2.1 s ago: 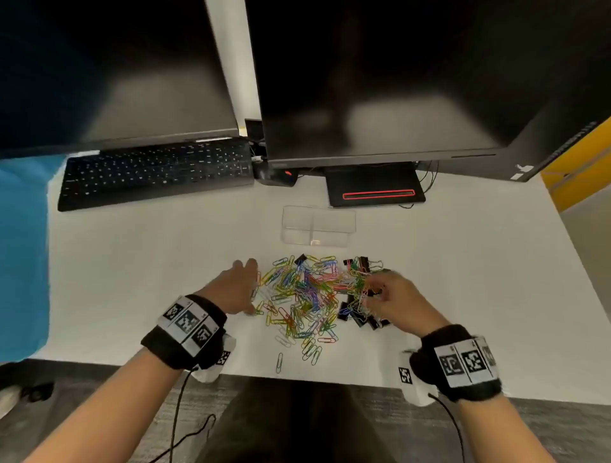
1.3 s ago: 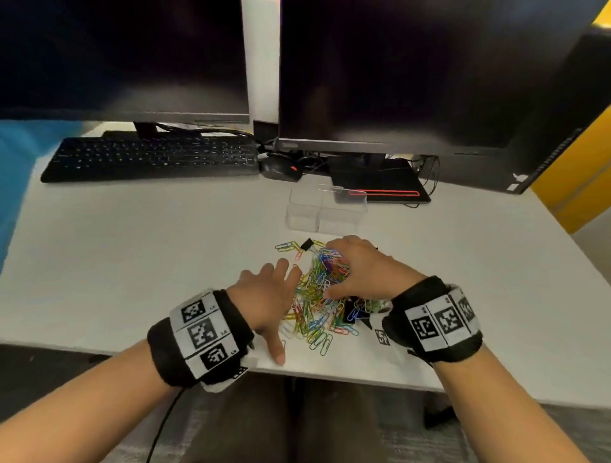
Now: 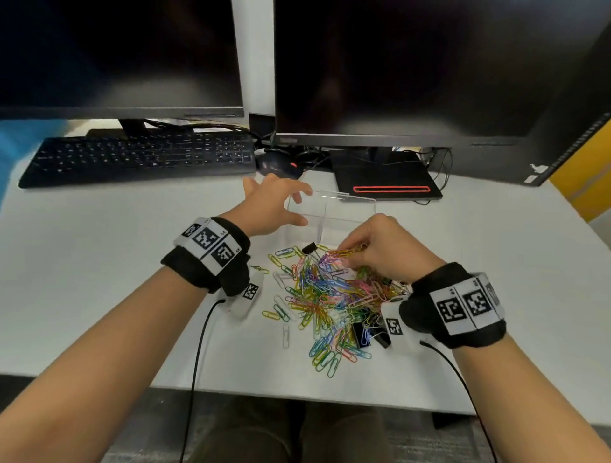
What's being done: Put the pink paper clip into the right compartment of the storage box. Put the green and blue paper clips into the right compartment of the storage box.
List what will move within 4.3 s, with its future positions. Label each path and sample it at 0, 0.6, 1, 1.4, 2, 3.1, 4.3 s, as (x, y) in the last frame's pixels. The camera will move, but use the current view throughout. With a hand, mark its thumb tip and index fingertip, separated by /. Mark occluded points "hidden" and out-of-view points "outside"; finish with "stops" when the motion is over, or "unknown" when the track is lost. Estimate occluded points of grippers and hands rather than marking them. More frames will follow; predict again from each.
pile of colored paper clips: (327, 298) (327, 298) (327, 298) (327, 298) (319, 307) (344, 312) (344, 312)
bunch of pink paper clips: (346, 252) (353, 193) (345, 218) (344, 226) (342, 239) stops
left hand: (310, 218)/(311, 192) (310, 222)/(312, 193) (309, 223)/(312, 193) (310, 222)/(311, 192) (273, 308)/(275, 270) (308, 290)/(314, 252) (328, 277)/(338, 268)
right hand: (341, 261)/(336, 251) (359, 191)/(353, 179) (350, 211)/(339, 198) (329, 231)/(317, 232) (331, 322)/(332, 265) (369, 227)/(365, 214) (392, 272)/(379, 262)

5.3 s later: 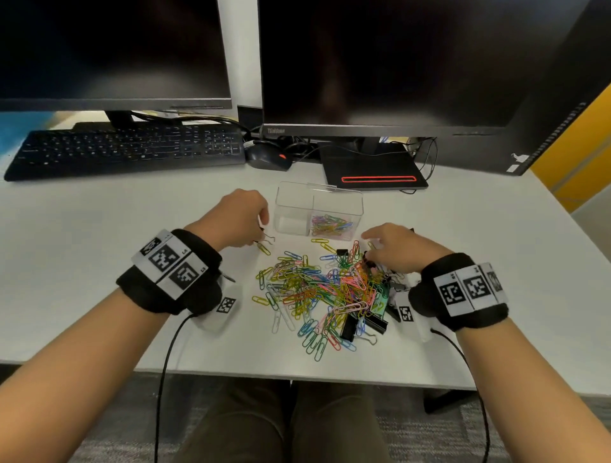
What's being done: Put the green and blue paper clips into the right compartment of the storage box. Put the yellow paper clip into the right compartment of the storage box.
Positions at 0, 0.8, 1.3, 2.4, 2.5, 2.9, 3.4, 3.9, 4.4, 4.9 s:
pile of colored paper clips: (325, 294) (310, 294) (306, 293) (303, 293) (299, 295) (309, 301) (330, 292) stops
bunch of yellow paper clips: hidden hidden hidden hidden hidden (295, 276) (324, 235) (336, 197) hidden hidden
small black binder clip: (264, 235) (248, 232) stops
left hand: (263, 234)/(266, 224) (290, 292)/(297, 273) (294, 211)/(291, 166) (294, 210)/(298, 179) stops
right hand: (366, 251)/(361, 234) (306, 301)/(300, 254) (314, 278)/(308, 269) (296, 272)/(287, 234) (289, 299)/(277, 240) (305, 272)/(293, 267) (327, 228)/(326, 223) (338, 186)/(336, 184) (311, 185)/(325, 208) (338, 182)/(341, 193)

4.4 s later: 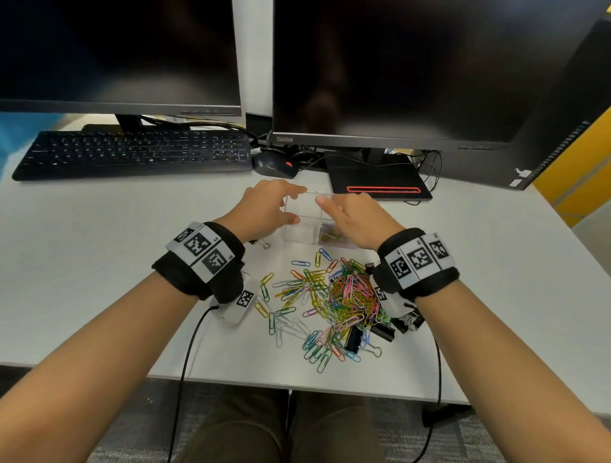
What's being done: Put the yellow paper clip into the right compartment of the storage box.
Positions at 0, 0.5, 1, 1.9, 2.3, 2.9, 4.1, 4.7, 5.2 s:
pile of colored paper clips: (334, 302) (334, 302) (334, 302) (323, 280) (327, 277) (327, 277) (311, 312) (326, 308) (333, 298)
bunch of yellow and green paper clips: hidden hidden hidden hidden hidden hidden (302, 297) (319, 269) (345, 189)
large black binder clip: (354, 339) (354, 339) (354, 339) (356, 348) (352, 327) (347, 294) (257, 243) (255, 250) (255, 250)
bunch of black binder clips: hidden (405, 324) (406, 307) (392, 293) (397, 282) (398, 285) (410, 278) stops
wide black binder clip: (383, 331) (383, 331) (383, 331) (382, 318) (381, 312) (380, 318) stops
left hand: (301, 219)/(305, 188) (300, 220)/(305, 188) (270, 310)/(267, 270) (351, 348)/(359, 332) (360, 337)/(359, 324) (345, 310)/(361, 282) (256, 253)/(258, 235) (300, 308)/(299, 287) (311, 305)/(321, 266)
right hand: (319, 195)/(331, 218) (346, 192)/(348, 203) (407, 337)/(402, 286) (398, 309)/(390, 282) (399, 295)/(396, 275) (388, 315)/(381, 270) (319, 311)/(285, 281) (320, 275)/(315, 267) (354, 195)/(354, 186)

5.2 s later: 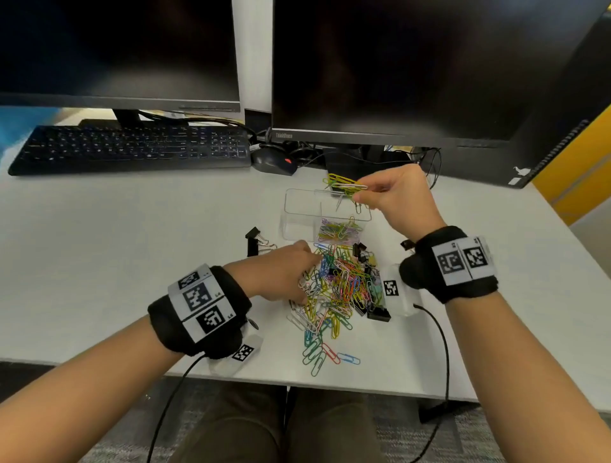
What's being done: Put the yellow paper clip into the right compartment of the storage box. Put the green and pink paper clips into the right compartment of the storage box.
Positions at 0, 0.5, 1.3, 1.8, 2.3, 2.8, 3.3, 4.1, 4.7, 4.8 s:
pile of colored paper clips: (331, 291) (331, 291) (331, 291) (331, 291) (331, 291) (331, 291) (325, 304) (320, 294) stops
bunch of yellow and green paper clips: (344, 185) (335, 229) stops
bunch of green and pink paper clips: hidden hidden hidden hidden hidden hidden hidden (338, 258) (361, 191) (361, 175)
black binder clip: (360, 250) (360, 250) (363, 248) (390, 243) (392, 245) (394, 247) stops
left hand: (310, 302)/(320, 263) (312, 294)/(323, 257) (328, 284)/(329, 271) (324, 276)/(327, 275) (294, 236)/(299, 234) (290, 240)/(294, 229) (317, 289)/(332, 271) (295, 214)/(299, 181) stops
right hand: (353, 192)/(353, 182) (348, 189)/(343, 193) (350, 257)/(360, 243) (383, 234)/(391, 234) (378, 281)/(377, 273) (385, 251)/(387, 251) (334, 280)/(325, 257) (332, 266)/(334, 254) (356, 209)/(356, 200) (355, 189)/(356, 181)

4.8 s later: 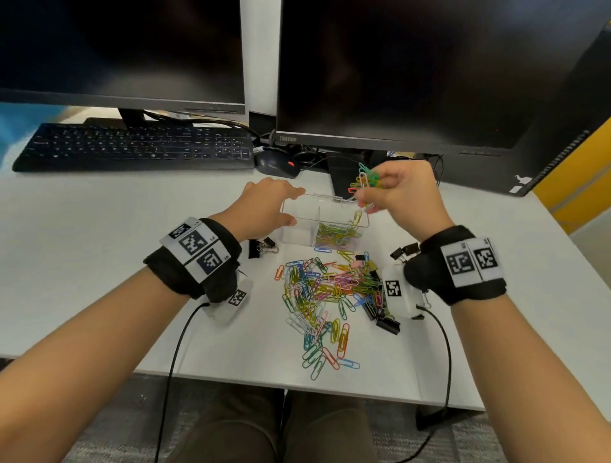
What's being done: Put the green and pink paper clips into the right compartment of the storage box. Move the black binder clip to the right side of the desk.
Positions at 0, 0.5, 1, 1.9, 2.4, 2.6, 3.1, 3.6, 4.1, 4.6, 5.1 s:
pile of colored paper clips: (323, 296) (323, 296) (323, 296) (313, 307) (318, 321) (341, 311) stops
bunch of green and pink paper clips: (365, 179) (336, 231) (336, 231) (336, 231) (336, 231) (336, 231) hidden hidden hidden hidden hidden
bunch of blue, white and pink paper clips: hidden hidden hidden hidden (298, 289) (316, 277) (339, 244) (345, 188) (342, 219) (336, 226) (336, 226)
right hand: (358, 193)/(359, 186) (352, 193)/(347, 194) (324, 199)/(326, 221) (313, 299)/(307, 268) (306, 317)/(284, 273) (329, 280)/(310, 273) (340, 248)/(334, 239) (348, 187)/(345, 177) (344, 217)/(334, 201) (346, 192)/(336, 203) (336, 203)/(338, 216)

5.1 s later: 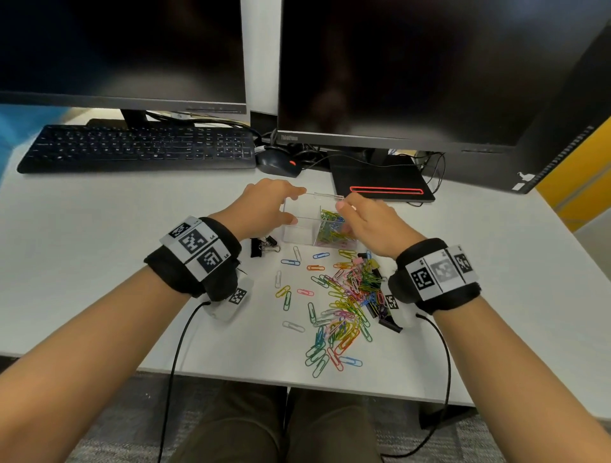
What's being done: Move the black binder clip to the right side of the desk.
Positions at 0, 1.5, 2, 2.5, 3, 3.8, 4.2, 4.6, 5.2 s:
wide black binder clip: (390, 324) (390, 324) (390, 324) (390, 324) (390, 324) (390, 324) (400, 308) (407, 293) (396, 286)
left hand: (295, 218)/(303, 187) (333, 261)/(348, 258) (334, 257)/(339, 259) (332, 263)/(334, 263) (287, 243)/(284, 243) (309, 300)/(321, 270) (366, 303)/(404, 283) (346, 298)/(355, 291) (344, 276)/(346, 262)
right hand: (338, 202)/(340, 214) (365, 271)/(358, 265) (379, 259)/(378, 262) (354, 268)/(344, 250) (360, 264)/(356, 260) (388, 286)/(368, 276) (399, 308)/(405, 286) (408, 294)/(415, 287) (383, 260)/(374, 249)

